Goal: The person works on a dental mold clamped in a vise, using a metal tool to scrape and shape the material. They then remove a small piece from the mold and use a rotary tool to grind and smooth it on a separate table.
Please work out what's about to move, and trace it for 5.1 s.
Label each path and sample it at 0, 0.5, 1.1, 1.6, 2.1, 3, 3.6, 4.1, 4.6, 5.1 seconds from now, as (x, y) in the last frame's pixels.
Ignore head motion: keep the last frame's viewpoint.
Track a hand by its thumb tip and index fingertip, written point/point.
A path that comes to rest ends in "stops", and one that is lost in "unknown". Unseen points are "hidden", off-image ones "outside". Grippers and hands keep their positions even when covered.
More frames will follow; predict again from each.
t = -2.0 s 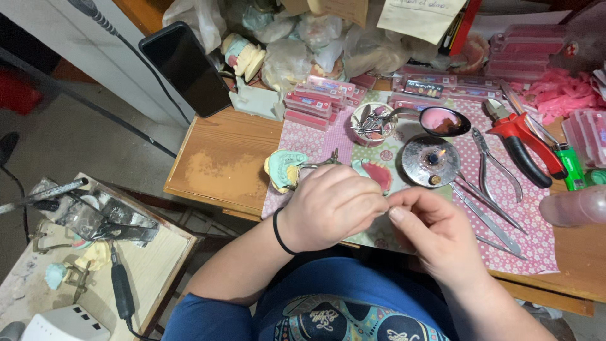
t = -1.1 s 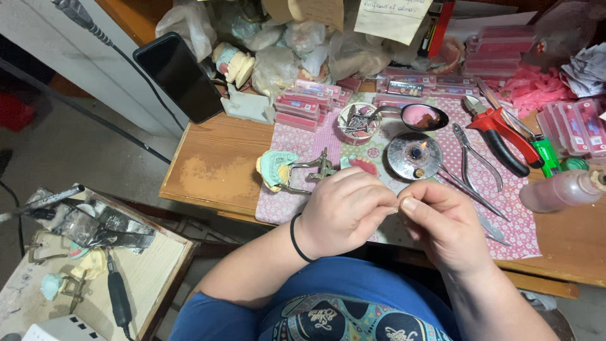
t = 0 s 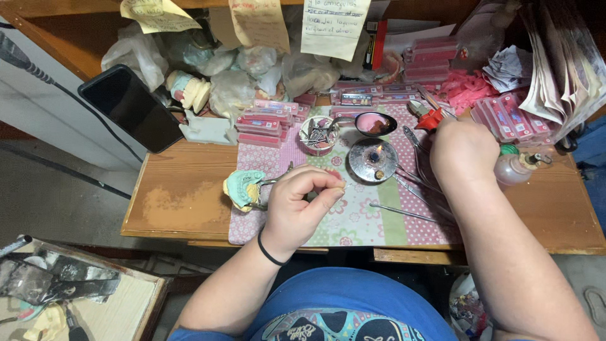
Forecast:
silver metal nippers: (418, 148) (417, 148) (455, 137) (432, 189) (365, 215) (358, 204) (359, 200) (358, 202) (361, 204) (364, 198)
small artificial tooth: (343, 187) (345, 187) (342, 185) (347, 191) (347, 201) (342, 191) (345, 189) (344, 191) (345, 189) (350, 185)
right hand: (447, 140)/(449, 137) (416, 160)/(425, 160) (462, 150)/(466, 146) (429, 205)/(420, 214) (379, 249)/(344, 226) (374, 229)/(348, 220) (377, 227)/(351, 221) (378, 229)/(347, 211) (383, 229)/(353, 217) (386, 222)/(361, 216)

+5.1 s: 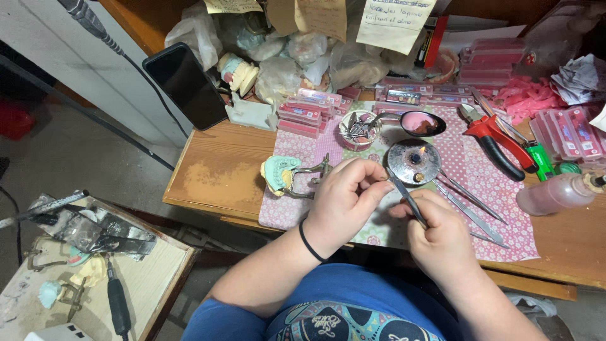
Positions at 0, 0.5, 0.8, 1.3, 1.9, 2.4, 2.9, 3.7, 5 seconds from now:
silver metal nippers: (405, 194) (402, 187) (401, 185) (408, 182) (416, 191) (411, 193) (493, 175) (459, 150) (458, 153)
small artificial tooth: (390, 180) (388, 176) (388, 175) (394, 171) (396, 177) (396, 179) (393, 185) (355, 185) (354, 195)
left hand: (388, 185)/(381, 180) (388, 178)/(381, 180) (386, 176)/(379, 178) (392, 174)/(387, 176) (394, 178)/(390, 174) (392, 177)/(386, 177) (387, 182)/(387, 184) (352, 187)/(348, 187) (345, 193)/(345, 196)
right hand: (420, 225)/(394, 215) (410, 198)/(396, 208) (411, 193)/(399, 205) (416, 187)/(412, 200) (425, 216)/(407, 207) (420, 225)/(396, 216) (473, 208)/(466, 178) (455, 165)/(468, 158) (359, 197)/(351, 187)

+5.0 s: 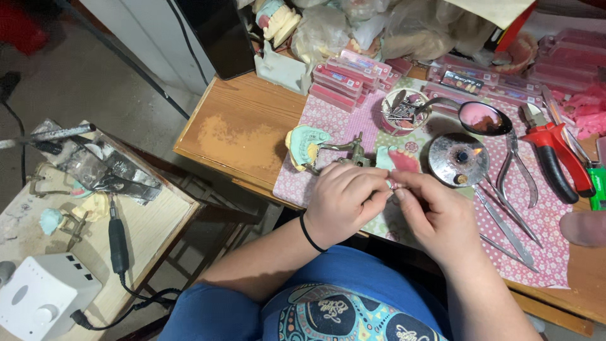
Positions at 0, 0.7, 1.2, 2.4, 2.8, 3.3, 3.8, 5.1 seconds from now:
small artificial tooth: (392, 187) (398, 187) (407, 185) (399, 186) stops
left hand: (384, 182)/(385, 187) (392, 182)/(394, 182) (404, 177)/(400, 181) (395, 189)/(393, 174) (392, 186)/(386, 177) (393, 182)/(387, 179) (392, 181)/(387, 177) (393, 183)/(394, 174)
right hand: (396, 189)/(389, 176) (400, 196)/(395, 180) (401, 197)/(397, 179) (399, 194)/(396, 179) (397, 193)/(394, 181) (398, 191)/(395, 181) (398, 192)/(394, 180) (404, 191)/(405, 167)

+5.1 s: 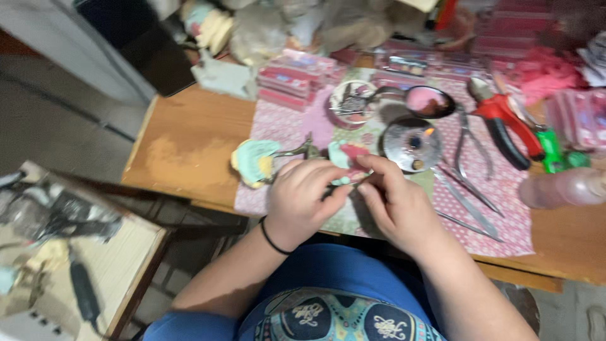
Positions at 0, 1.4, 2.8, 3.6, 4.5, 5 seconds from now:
thin metal wax carver: (460, 223) (438, 203) (413, 134) (397, 128) (387, 184) (378, 182)
right hand: (362, 186)/(359, 161) (452, 231)/(444, 211) (374, 161)/(379, 138) (366, 160)/(371, 154) (371, 181)/(379, 175) (361, 182)/(373, 174)

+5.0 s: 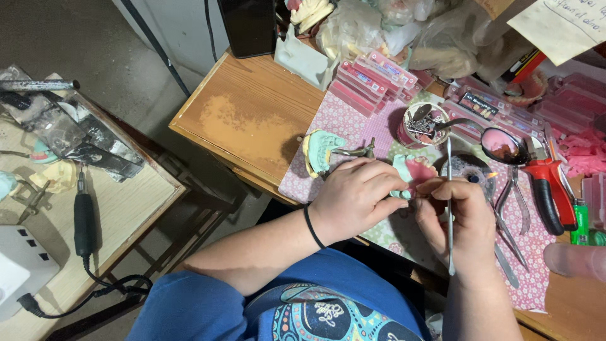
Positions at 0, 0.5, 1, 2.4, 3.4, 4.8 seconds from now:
thin metal wax carver: (450, 207) (459, 211) (468, 267) (459, 260) (443, 264) (425, 268)
right hand: (421, 201)/(440, 197) (435, 202)/(445, 198) (458, 244)/(447, 212) (440, 232)/(424, 224) (427, 234)/(415, 224) (419, 225)/(410, 221)

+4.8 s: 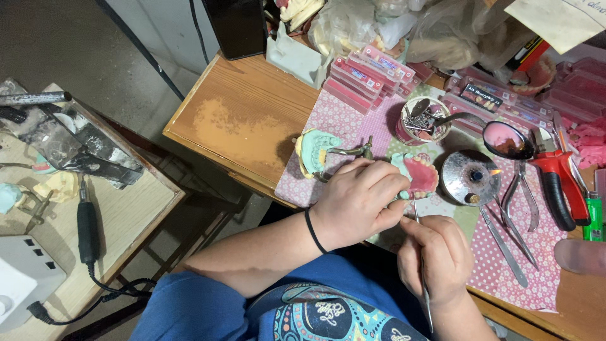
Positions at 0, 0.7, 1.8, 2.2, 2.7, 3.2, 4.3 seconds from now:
thin metal wax carver: (423, 270) (437, 268) (447, 264) (446, 263) (446, 263) (446, 263) (450, 266)
right hand: (417, 226)/(407, 221) (424, 238)/(414, 224) (430, 235)/(415, 229) stops

